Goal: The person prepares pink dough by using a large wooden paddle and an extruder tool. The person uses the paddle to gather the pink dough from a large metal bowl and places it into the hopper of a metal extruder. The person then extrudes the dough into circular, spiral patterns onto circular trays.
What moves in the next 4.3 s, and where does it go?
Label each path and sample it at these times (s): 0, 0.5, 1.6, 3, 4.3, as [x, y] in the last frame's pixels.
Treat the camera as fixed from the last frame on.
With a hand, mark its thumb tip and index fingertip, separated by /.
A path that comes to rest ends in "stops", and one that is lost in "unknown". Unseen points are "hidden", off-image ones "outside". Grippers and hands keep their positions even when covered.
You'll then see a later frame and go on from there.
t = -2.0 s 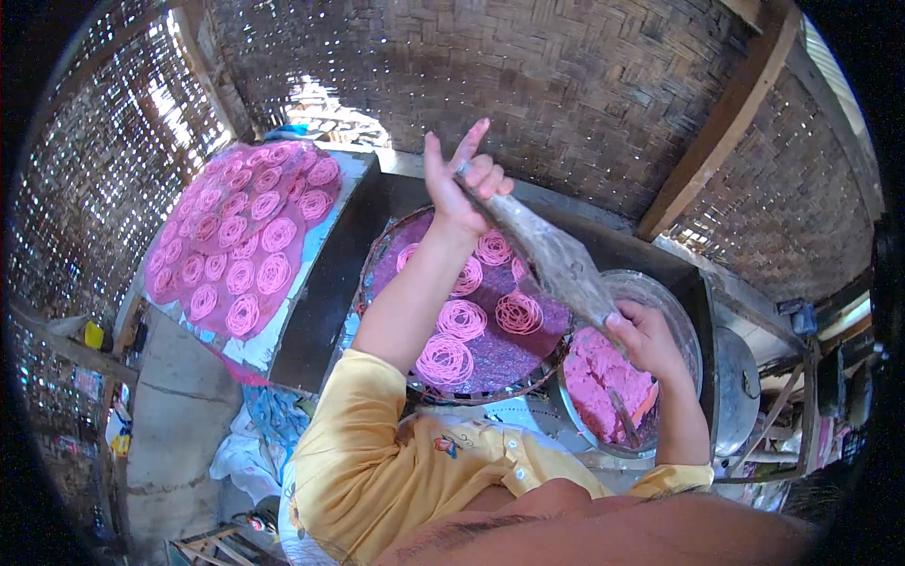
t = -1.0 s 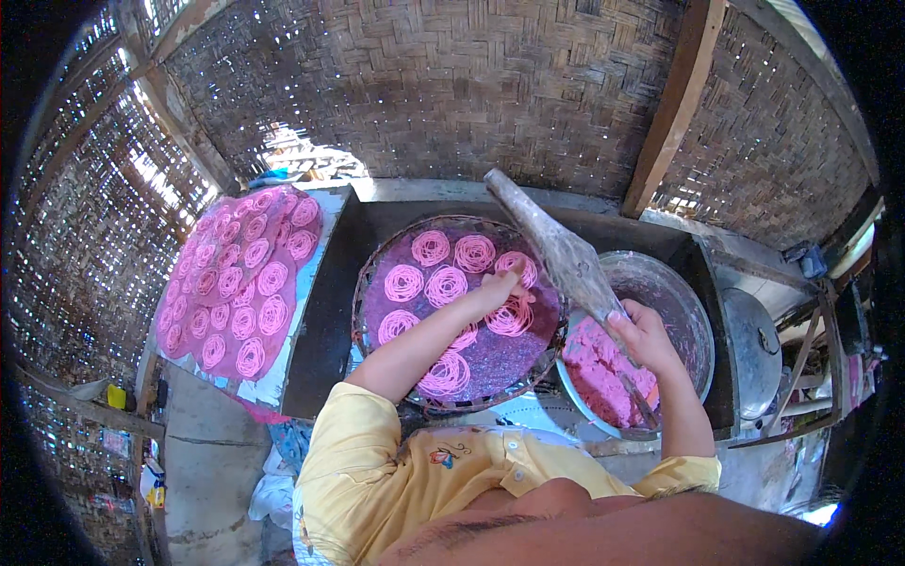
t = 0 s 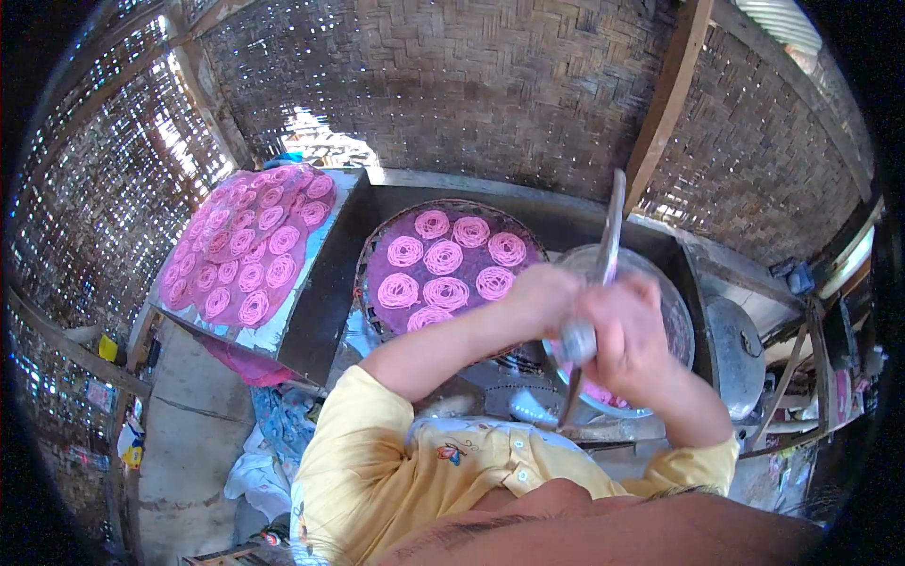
wooden press half with plunger: [580, 337] [725, 341] [533, 332] [541, 354] [545, 343]
wooden press half with metal barrel: [597, 290] [580, 303] [421, 311] [546, 290] [589, 294]
long dough spatula: [618, 383] [618, 383] [646, 340] [663, 337] [670, 296]
left hand: [573, 315]/[573, 302] [581, 323]/[581, 305] [472, 333]/[460, 288] [553, 309]/[551, 282] [587, 296]/[577, 282]
right hand: [588, 323]/[591, 300] [767, 327]/[786, 312] [673, 349]/[672, 347] [681, 357]/[669, 344] [681, 310]/[679, 296]

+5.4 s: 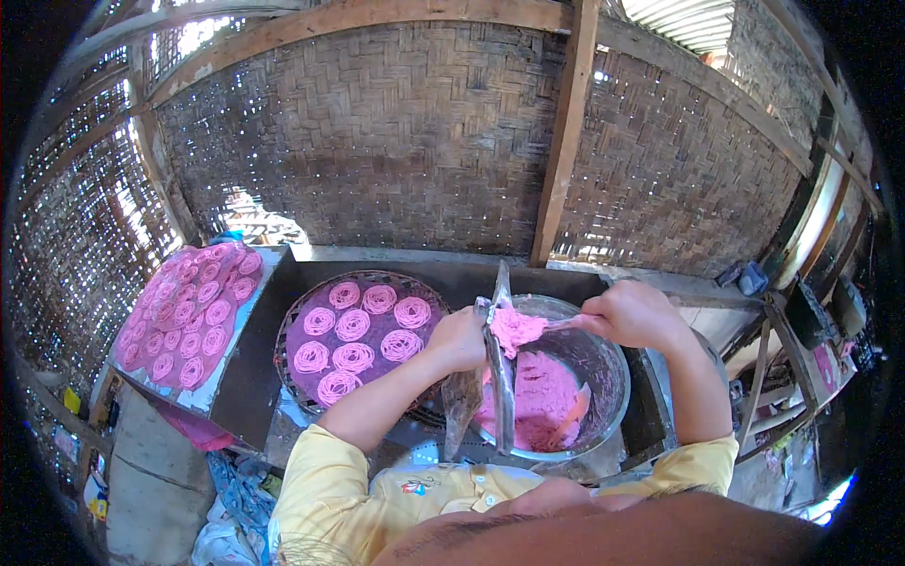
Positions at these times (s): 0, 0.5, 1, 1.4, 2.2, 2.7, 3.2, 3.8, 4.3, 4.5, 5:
wooden press half with plunger: [461, 393] [453, 386] [503, 372] [502, 382] [482, 381] [496, 362] [537, 321] [475, 342] [460, 320] [494, 293] [433, 328]
wooden press half with metal barrel: [499, 340] [449, 307] [505, 290] [498, 291] [478, 290] [401, 275] [426, 359] [440, 373] [408, 383] [455, 383] [414, 367]
long dough spatula: [566, 324] [566, 305] [590, 306] [567, 321] [551, 317] [548, 366] [542, 418] stops
left hand: [497, 341]/[487, 326] [474, 320]/[475, 304] [512, 297]/[506, 278] [506, 300]/[503, 287] [494, 292]/[504, 289] [434, 313]/[439, 274] [434, 378]/[432, 329] [442, 397]/[434, 366] [292, 337]/[330, 211] [321, 318]/[354, 188] [296, 273]/[319, 266]
right hand: [583, 326]/[596, 322] [613, 327]/[615, 312] [606, 343]/[612, 330] [587, 347]/[595, 336] [577, 348]/[584, 333] [562, 367]/[502, 369] [511, 372]/[534, 302] [464, 429]/[468, 356] [504, 401]/[446, 403] [513, 378]/[472, 387] [478, 364]/[455, 370]

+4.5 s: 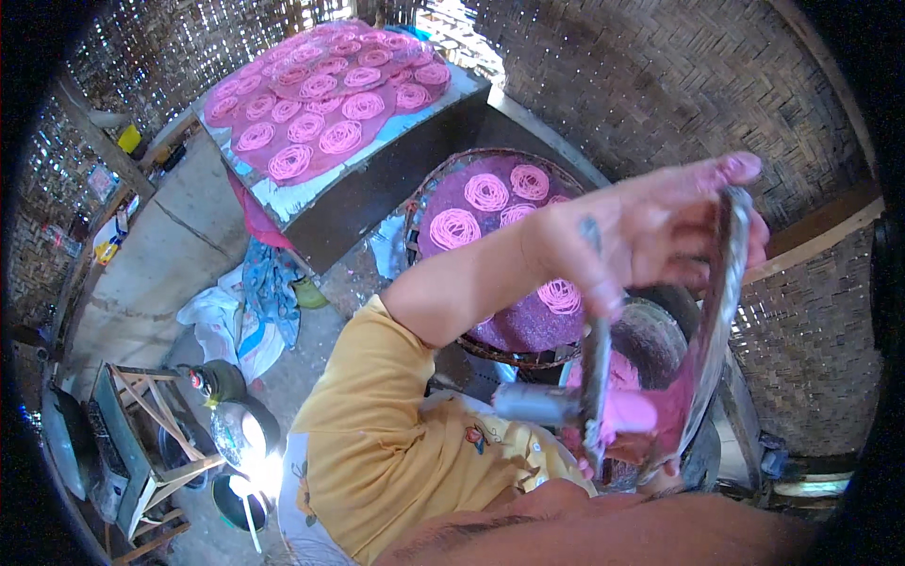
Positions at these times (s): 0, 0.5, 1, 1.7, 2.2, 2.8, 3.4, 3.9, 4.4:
wooden press half with plunger: [703, 354] [605, 299] [620, 317] [616, 327] [622, 316] [540, 426] [464, 389] stops
wooden press half with metal barrel: [594, 389] [554, 316] [567, 327] [569, 334] [576, 314] [510, 421] [486, 367] stops
round pink mesh liner: [505, 252] [505, 252] [505, 252] [505, 252] [505, 252] [519, 250] [518, 247] [523, 252] [531, 254]
left hand: [607, 313]/[730, 153] [516, 134]/[555, 151] [487, 130]/[542, 146] [563, 180]/[604, 208] [539, 286]/[535, 295] [451, 187]/[449, 165] [459, 178]/[447, 174] [470, 185]/[458, 173] [494, 187]/[501, 186]
right hand: [647, 439]/[597, 394] [634, 400]/[594, 363] [643, 435]/[617, 376] [633, 447]/[618, 391] [623, 425]/[615, 369] [578, 503]/[580, 446] [493, 431]/[515, 405] [600, 319]/[606, 328] [609, 313]/[626, 305]

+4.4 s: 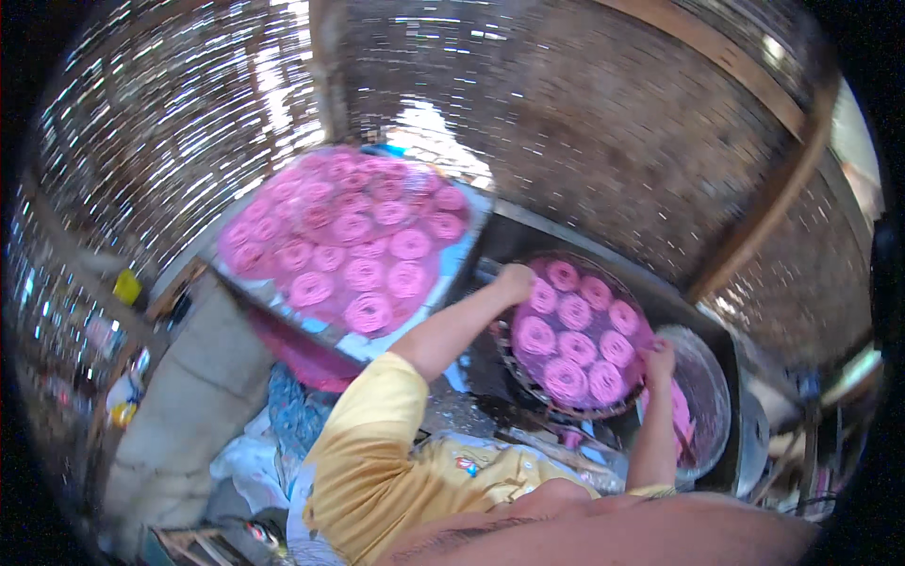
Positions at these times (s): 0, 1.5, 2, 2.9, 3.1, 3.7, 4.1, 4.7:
wooden press half with plunger: [563, 453] [563, 453] [563, 453] [563, 453] [563, 453] [563, 453] [561, 455] [605, 482]
wooden press half with metal barrel: [573, 432] [573, 432] [573, 432] [573, 432] [573, 432] [573, 432] [570, 433] [612, 471]
round pink mesh liner: [580, 333] [394, 252] stops
round pink mesh liner: hidden [312, 346] [321, 349] [370, 325] [535, 298] [619, 326] [595, 340] [595, 340]
left hand: [537, 289]/[540, 286] [286, 325]/[277, 325] [312, 347]/[295, 335] [425, 269]/[367, 235] [554, 211]/[517, 173] [539, 347]/[522, 306] [502, 345]/[476, 304] [479, 345]/[459, 303]
right hand: [648, 353]/[658, 341] [409, 225]/[405, 201] [462, 288]/[452, 258] [491, 348]/[501, 300] [621, 282]/[626, 259] [618, 389]/[616, 375] [580, 480]/[606, 439] [617, 525]/[629, 500]

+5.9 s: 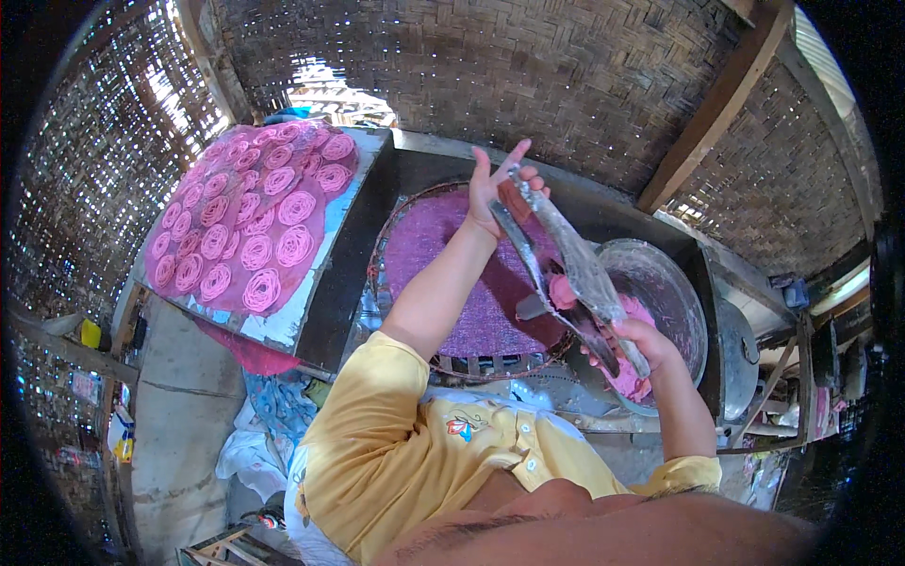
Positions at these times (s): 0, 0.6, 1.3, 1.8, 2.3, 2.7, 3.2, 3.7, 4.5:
wooden press half with plunger: [583, 272] [587, 293] [598, 305] [604, 282] [564, 272] [509, 273] [520, 294] [522, 302] [554, 266]
wooden press half with metal barrel: [547, 293] [551, 303] [568, 313] [572, 286] [526, 295] [482, 291] [491, 309] [492, 314] [526, 274]
left hand: [470, 150]/[530, 143] [458, 153]/[525, 134] [528, 193]/[575, 214] [547, 295]/[544, 299] [420, 134]/[503, 126] [383, 165]/[439, 148] [358, 171]/[420, 146] [358, 181]/[422, 156] [493, 303]/[494, 296]
right hand: [616, 324]/[588, 333] [624, 366]/[607, 354] [628, 376]/[618, 355] [625, 355]/[618, 333] [604, 340]/[573, 342] [551, 321]/[543, 340] [567, 345]/[568, 349] [570, 355]/[567, 351] [584, 316]/[576, 321]

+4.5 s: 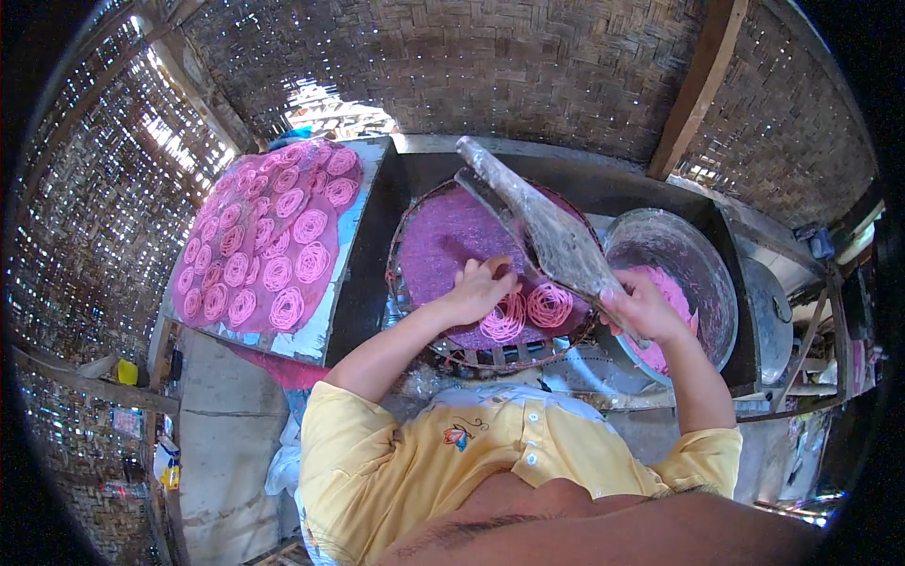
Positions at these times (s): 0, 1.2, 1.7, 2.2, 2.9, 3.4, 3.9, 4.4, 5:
wooden press half with plunger: [563, 246] [443, 248] [451, 263] [483, 253] [528, 224] [595, 195] [741, 305] [779, 282] [665, 271]
wooden press half with metal barrel: [536, 259] [432, 272] [433, 283] [464, 271] [504, 237] [569, 217] [687, 280] [639, 271] [570, 236]
long dough spatula: hidden hidden hidden hidden hidden hidden hidden [714, 340] [673, 338]
left hand: [511, 292]/[512, 285] [289, 199]/[321, 166] [278, 209]/[310, 180] [459, 224]/[474, 230] [452, 284]/[439, 261] [562, 239]/[550, 202] [669, 293]/[677, 279] [656, 292]/[668, 240] [597, 256]/[590, 214]
right hand: [600, 294]/[594, 299] [510, 270]/[521, 281] [517, 286]/[520, 287] [540, 288]/[542, 284] [568, 271]/[564, 273] [628, 275]/[607, 270] [719, 308]/[754, 262] [814, 296]/[829, 296] [677, 341]/[676, 336]

